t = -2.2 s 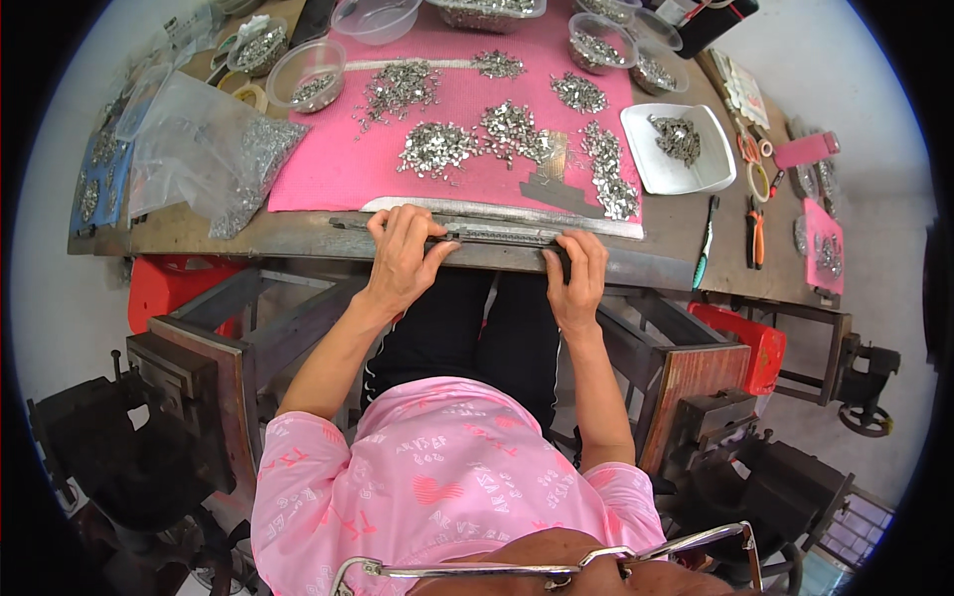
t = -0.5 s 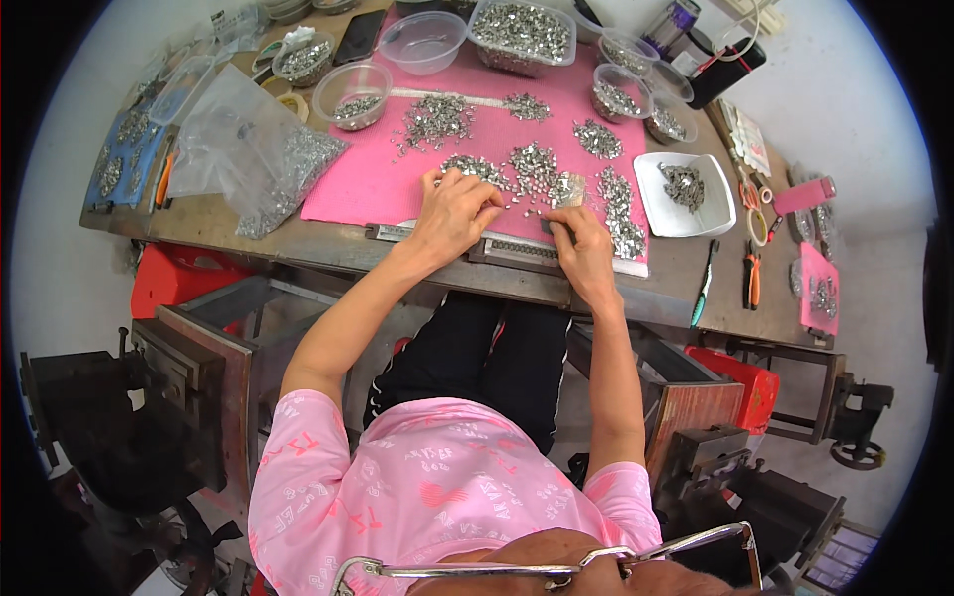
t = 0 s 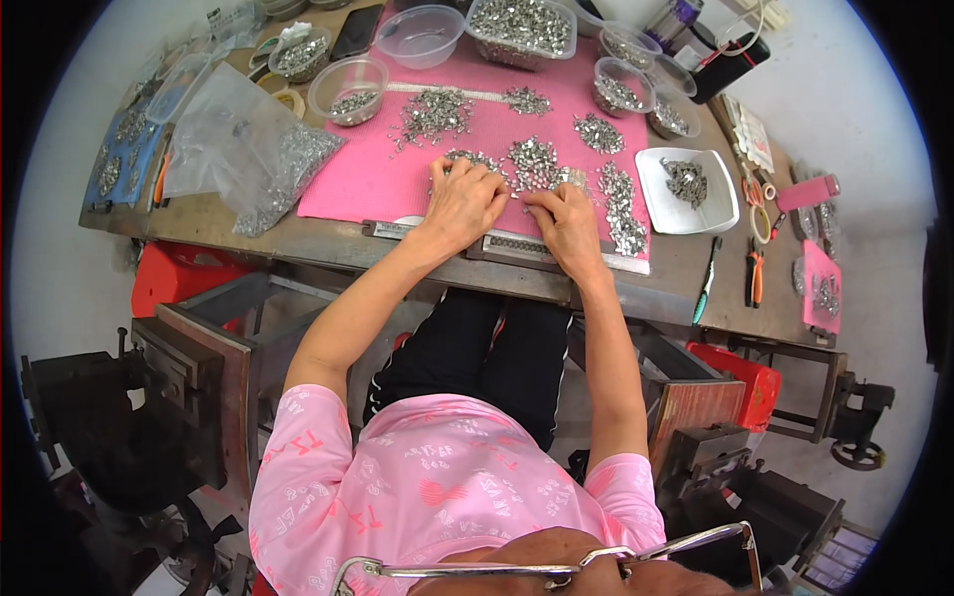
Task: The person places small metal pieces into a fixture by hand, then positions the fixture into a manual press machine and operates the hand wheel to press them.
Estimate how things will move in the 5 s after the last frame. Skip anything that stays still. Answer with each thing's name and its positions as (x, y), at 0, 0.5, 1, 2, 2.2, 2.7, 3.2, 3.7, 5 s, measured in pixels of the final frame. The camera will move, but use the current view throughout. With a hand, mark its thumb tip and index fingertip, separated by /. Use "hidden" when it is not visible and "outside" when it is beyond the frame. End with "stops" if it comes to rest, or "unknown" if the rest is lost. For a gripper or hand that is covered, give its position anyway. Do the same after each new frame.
left hand: (503, 199)/(501, 192) (504, 192)/(502, 188) (492, 231)/(490, 225) (506, 239)/(496, 222) (505, 237)/(496, 221) (494, 236)/(489, 230) (509, 202)/(505, 195) stops
right hand: (534, 209)/(531, 199) (515, 241)/(518, 234) (529, 215)/(530, 208) (549, 211)/(549, 205) (542, 209)/(544, 202) (521, 237)/(522, 234) (532, 203)/(537, 202) (538, 225)/(542, 225) (539, 245)/(543, 240)

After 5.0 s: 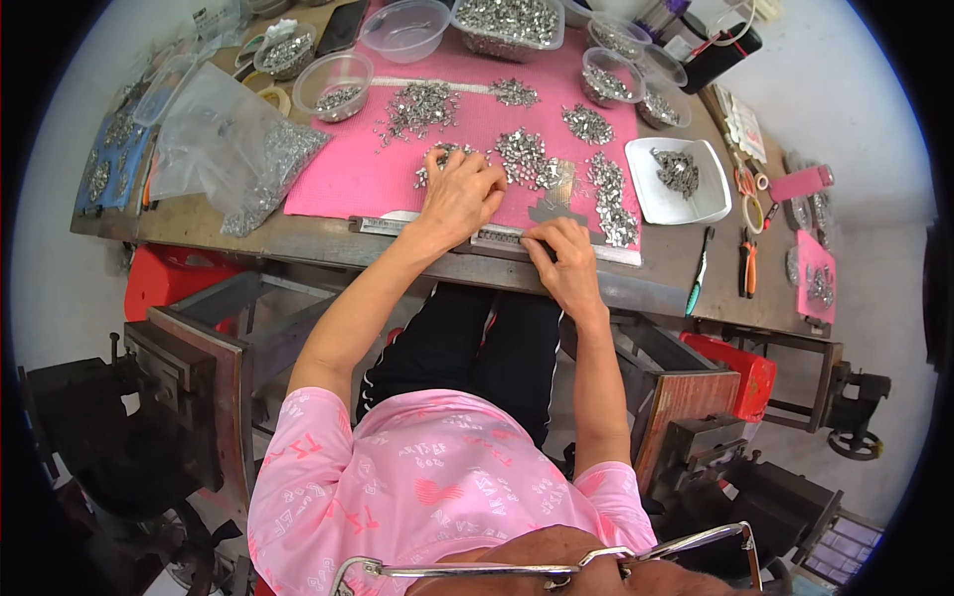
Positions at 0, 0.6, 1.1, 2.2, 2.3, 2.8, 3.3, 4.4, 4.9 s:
left hand: (497, 192)/(496, 186) (514, 224)/(511, 217) (517, 248)/(517, 235) (523, 238)/(520, 230) (526, 237)/(520, 227) (530, 233)/(522, 218) (525, 232)/(522, 226) (543, 250)/(542, 235) (498, 231)/(506, 221)
right hand: (528, 239)/(532, 234) (542, 204)/(548, 203) (534, 189)/(536, 183) (540, 238)/(541, 236) (542, 238)/(541, 233) (543, 185)/(551, 183) (549, 237)/(553, 237) (565, 212)/(570, 210) (547, 247)/(553, 231)

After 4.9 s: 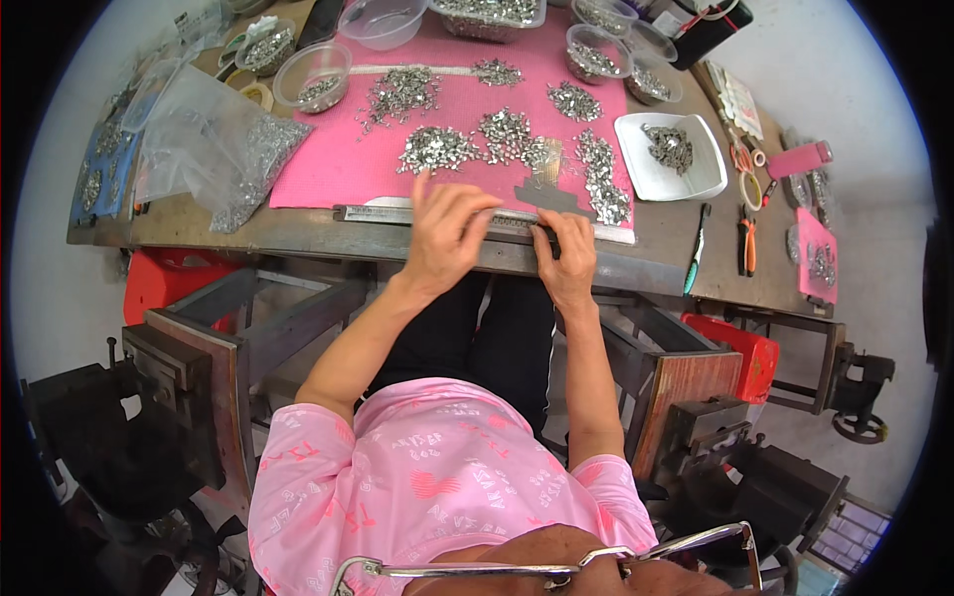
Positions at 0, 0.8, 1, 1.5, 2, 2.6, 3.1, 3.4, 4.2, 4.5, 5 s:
long slotted metal fixture: (495, 226) (489, 225) (523, 231) (524, 238) (491, 224) stops
left hand: (486, 213)/(493, 202) (442, 251)/(445, 220) (527, 243)/(534, 218) (505, 242)/(511, 219) (501, 92)/(502, 87) (505, 87)/(508, 84) (523, 168)/(528, 164) (505, 183)/(509, 178) (494, 186)/(490, 180) (496, 193)/(497, 188) (495, 192)/(497, 185)
right hand: (538, 228)/(543, 211) (565, 214)/(572, 204) (573, 228)/(580, 215) (554, 255)/(553, 253) (577, 126)/(583, 127) (582, 135)/(586, 136) (550, 228)/(552, 222) (539, 237)/(544, 232) (539, 240)/(539, 233) (526, 199)/(523, 193) (525, 197)/(530, 192)

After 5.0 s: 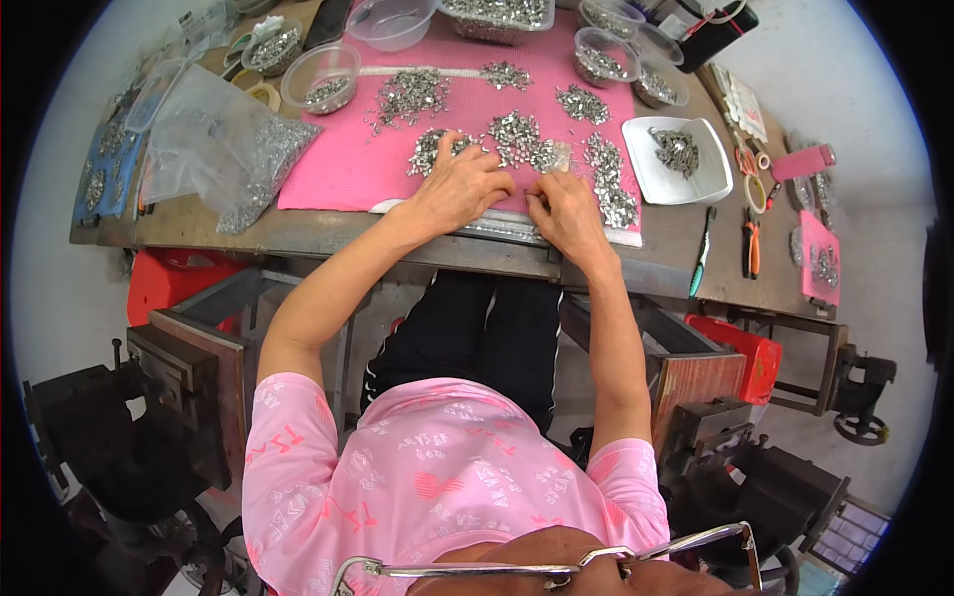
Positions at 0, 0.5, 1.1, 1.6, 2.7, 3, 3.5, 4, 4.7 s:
left hand: (502, 194)/(503, 188) (497, 189)/(498, 185) (519, 231)/(520, 223) (523, 232)/(523, 226) (512, 165)/(506, 161) (509, 194)/(507, 190) (505, 195)/(506, 187) (512, 225)/(513, 220) (514, 228)/(513, 222)
right hand: (531, 199)/(536, 194) (541, 235)/(544, 231) (554, 239)/(555, 230) (561, 231)/(559, 225) (557, 233)/(557, 227) (557, 198)/(556, 191) (538, 190)/(540, 186) (556, 203)/(562, 200) (566, 223)/(570, 223)

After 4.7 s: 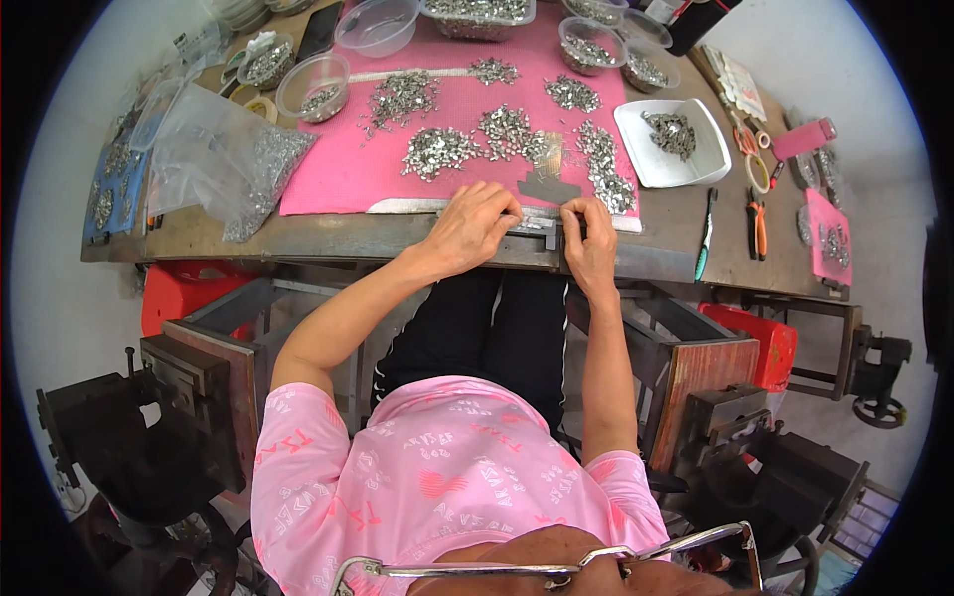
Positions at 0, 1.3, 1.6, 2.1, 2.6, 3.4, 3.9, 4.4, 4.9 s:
left hand: (511, 220)/(510, 214) (514, 227)/(515, 219) (539, 182)/(541, 176) (530, 182)/(530, 176) (501, 201)/(499, 195) (515, 222)/(513, 217) (516, 226)/(516, 215) (510, 227)/(511, 212) (428, 163)/(428, 152)
right hand: (564, 213)/(568, 212) (534, 231)/(534, 225) (535, 229)/(537, 221) (562, 197)/(560, 190) (539, 176)/(541, 174) (550, 216)/(553, 215) (535, 221)/(541, 220) (532, 220)/(535, 219) (524, 194)/(521, 189)

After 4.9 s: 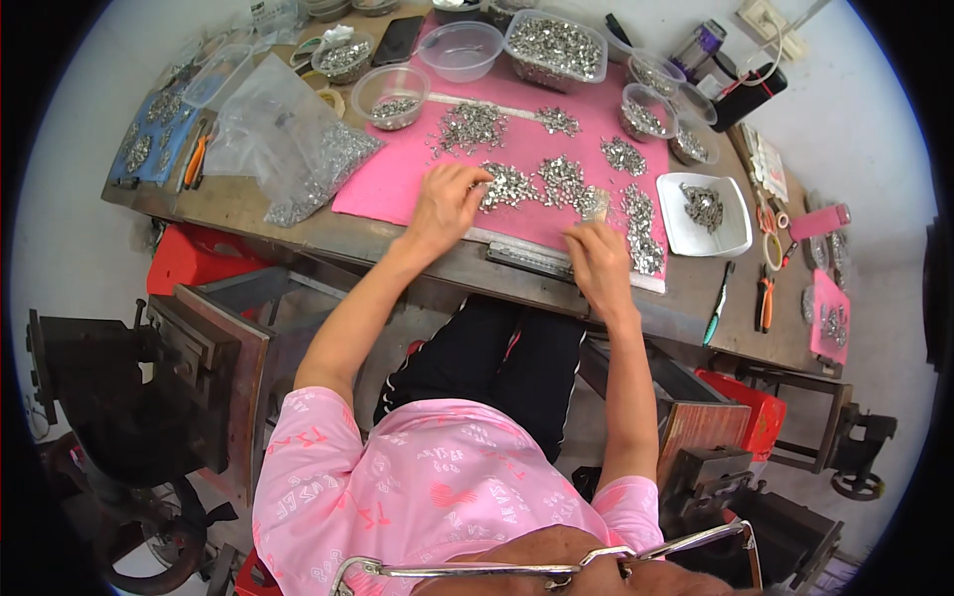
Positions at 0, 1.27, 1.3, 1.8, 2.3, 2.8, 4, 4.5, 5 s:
left hand: (486, 194)/(488, 183) (496, 223)/(495, 220) (497, 223)/(495, 219) (505, 244)/(503, 238) (509, 256)/(510, 248) (485, 198)/(488, 182) (529, 218)/(530, 215) (509, 211)/(519, 207) (502, 213)/(511, 207)
right hand: (568, 241)/(567, 236) (537, 249)/(539, 247) (535, 252)/(537, 251) (527, 257)/(531, 253) (525, 263)/(528, 257) (534, 190)/(542, 188) (560, 240)/(565, 241) (546, 255)/(548, 251) (534, 258)/(537, 254)

